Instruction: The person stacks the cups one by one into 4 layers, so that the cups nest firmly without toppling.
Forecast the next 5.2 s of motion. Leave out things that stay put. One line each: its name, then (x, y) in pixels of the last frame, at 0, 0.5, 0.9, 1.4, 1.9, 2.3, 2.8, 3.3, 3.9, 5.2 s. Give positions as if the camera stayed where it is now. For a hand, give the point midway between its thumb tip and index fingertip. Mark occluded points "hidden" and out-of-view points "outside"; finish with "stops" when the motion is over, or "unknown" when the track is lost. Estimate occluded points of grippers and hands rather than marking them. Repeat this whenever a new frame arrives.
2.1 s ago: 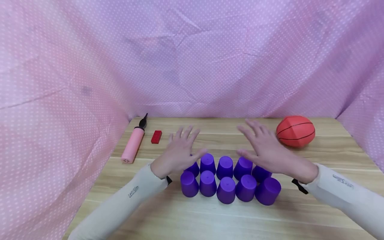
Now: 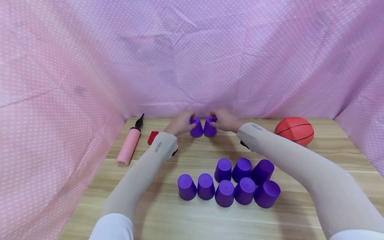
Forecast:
purple plastic cup: (223, 169) (223, 169) (223, 169) (223, 169) (222, 171) (223, 172) (224, 171) (221, 154) (224, 129) (222, 129)
purple plastic cup: (242, 169) (242, 169) (242, 169) (242, 169) (240, 173) (242, 173) (242, 171) (240, 153) (244, 129) (236, 130)
left hand: (194, 123) (193, 123) (192, 122) (204, 142) (221, 169) (222, 171) (223, 171) (221, 152) (224, 126) (204, 131)
right hand: (210, 123) (206, 122) (207, 121) (227, 133) (242, 166) (245, 171) (245, 171) (244, 151) (245, 125) (249, 138)

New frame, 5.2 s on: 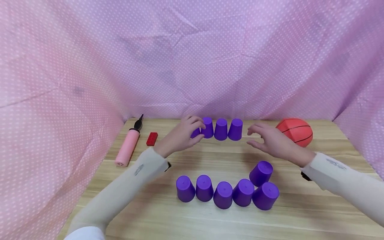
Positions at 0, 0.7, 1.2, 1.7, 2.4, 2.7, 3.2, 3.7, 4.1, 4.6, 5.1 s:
purple plastic cup: (261, 173) (261, 173) (261, 176) (261, 175) (262, 176) (257, 175) (248, 149) (231, 118) (230, 113) stops
purple plastic cup: (185, 189) (185, 189) (186, 189) (185, 189) (184, 189) (182, 180) (183, 148) (194, 120) (197, 113) stops
left hand: (203, 133) (185, 181) (183, 189) (181, 191) (179, 190) (178, 180) (180, 147) (193, 116) (196, 108) (198, 107) (194, 105)
right hand: (248, 139) (263, 169) (264, 174) (268, 175) (267, 175) (263, 173) (255, 148) (234, 114) (231, 107) (232, 108) (236, 104)

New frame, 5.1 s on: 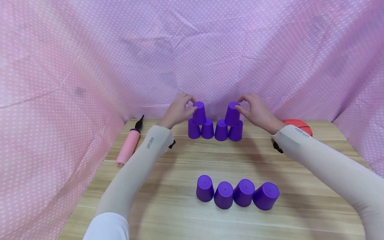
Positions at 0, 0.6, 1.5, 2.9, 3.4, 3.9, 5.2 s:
purple plastic cup: (205, 188) (205, 188) (205, 188) (206, 189) (206, 189) (203, 184) (197, 102)
purple plastic cup: (224, 195) (224, 195) (224, 195) (224, 196) (224, 196) (223, 192) (219, 109)
left hand: (194, 106) (190, 122) (196, 162) (203, 190) (203, 190) (200, 185) (192, 97)
right hand: (237, 105) (237, 119) (237, 163) (226, 197) (226, 198) (226, 192) (222, 104)

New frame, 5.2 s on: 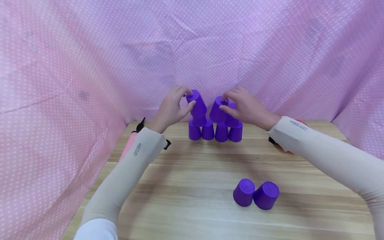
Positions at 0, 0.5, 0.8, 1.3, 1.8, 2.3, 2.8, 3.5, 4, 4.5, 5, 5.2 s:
purple plastic cup: (196, 103) (201, 98) (202, 96) (204, 95) (205, 96) stops
purple plastic cup: (244, 193) (244, 193) (244, 193) (244, 193) (244, 193) (244, 193) (244, 193) (244, 193) (243, 193) (244, 193) (242, 187) (235, 173)
left hand: (192, 98) (197, 92) (199, 89) (202, 87) (204, 88) (204, 88) (204, 95) (233, 166) (246, 194) (246, 195) (243, 187) (235, 173)
right hand: (221, 105) (215, 108) (214, 109) (214, 106) (214, 106) (214, 106) (225, 103) (247, 152) (269, 197) (271, 200) (272, 200) (270, 195)

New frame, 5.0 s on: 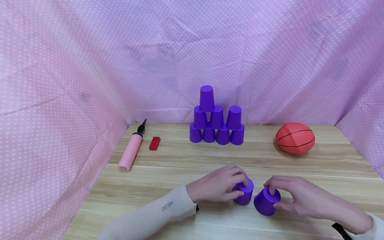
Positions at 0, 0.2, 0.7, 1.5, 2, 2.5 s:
purple plastic cup: (244, 191) (236, 177) (215, 138) (204, 81) (206, 74) (214, 71)
purple plastic cup: (267, 201) (265, 198) (258, 165) (234, 102) (228, 99) (227, 98)
left hand: (245, 192) (236, 177) (212, 137) (198, 73) (201, 65) (212, 60)
right hand: (274, 206) (273, 200) (265, 167) (236, 95) (227, 90) (227, 82)

